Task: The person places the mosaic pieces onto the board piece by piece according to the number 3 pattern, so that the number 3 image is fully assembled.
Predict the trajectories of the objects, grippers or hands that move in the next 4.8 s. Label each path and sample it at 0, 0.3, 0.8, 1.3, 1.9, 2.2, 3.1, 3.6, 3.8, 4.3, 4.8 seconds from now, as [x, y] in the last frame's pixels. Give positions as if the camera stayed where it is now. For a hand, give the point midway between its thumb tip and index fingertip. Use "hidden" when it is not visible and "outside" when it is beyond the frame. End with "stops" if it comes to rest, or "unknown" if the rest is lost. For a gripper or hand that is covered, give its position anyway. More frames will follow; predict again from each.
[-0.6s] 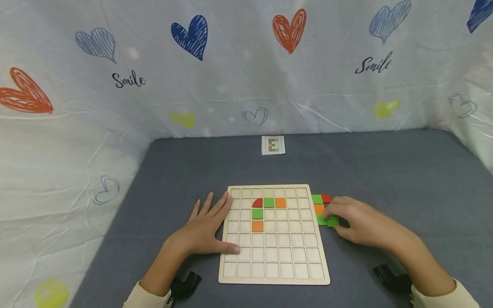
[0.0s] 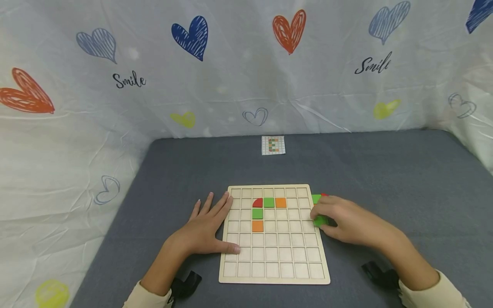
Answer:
green square tile: [320, 221] [310, 220] [297, 220] [282, 223] [272, 226] stops
right hand: [316, 225] [306, 224] [294, 223] [280, 226] [268, 232] [268, 231] [267, 232] [272, 231] [282, 226] [315, 205] [318, 203]

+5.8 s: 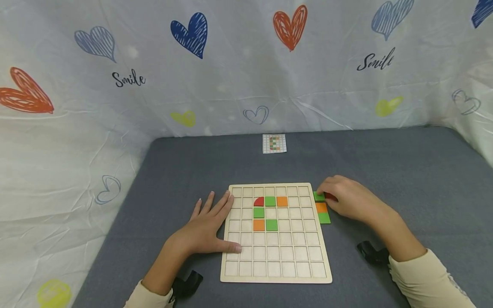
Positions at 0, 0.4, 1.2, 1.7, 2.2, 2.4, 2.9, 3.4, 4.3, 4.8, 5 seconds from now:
green square tile: [319, 196] [319, 196] [312, 201] [301, 211] [284, 224] [276, 230] [263, 239] [260, 241] stops
right hand: [320, 197] [320, 198] [311, 203] [301, 213] [285, 224] [279, 229] [268, 238] [265, 239] [265, 244] [311, 208] [326, 203]

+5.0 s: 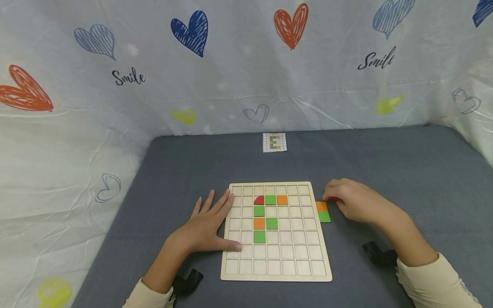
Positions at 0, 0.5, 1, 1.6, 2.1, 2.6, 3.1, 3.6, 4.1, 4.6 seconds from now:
red quarter-circle tile: [331, 198] [334, 196] [336, 200] [334, 199] [320, 208] [297, 228] [279, 241] [263, 252] stops
right hand: [326, 202] [334, 202] [335, 202] [332, 203] [315, 212] [297, 232] [281, 245] [265, 253] [260, 258] [260, 257]

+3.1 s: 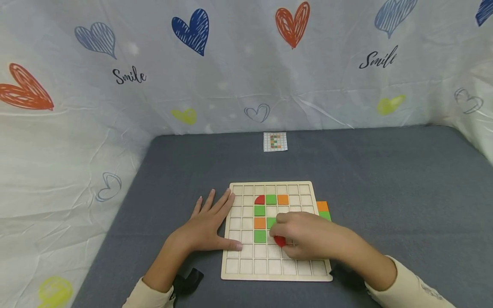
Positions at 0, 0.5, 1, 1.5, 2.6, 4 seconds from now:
red quarter-circle tile: [280, 240] [264, 251] stops
right hand: [281, 245] [266, 253] [261, 258] [260, 257] [262, 257] [297, 232]

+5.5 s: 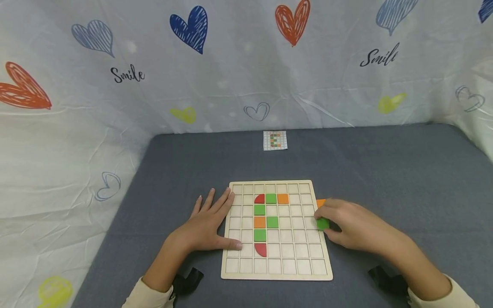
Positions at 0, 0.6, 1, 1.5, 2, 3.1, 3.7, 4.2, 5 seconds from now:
green square tile: [323, 224] [300, 242] [285, 250] [274, 251] stops
orange square tile: [321, 203] [321, 203] [321, 203] [321, 203] [321, 203] [323, 206] [323, 208] [323, 209] [311, 230]
right hand: [319, 228] [298, 245] [283, 253] [274, 254] [272, 256] [323, 209] [320, 211] [316, 212] [304, 232]

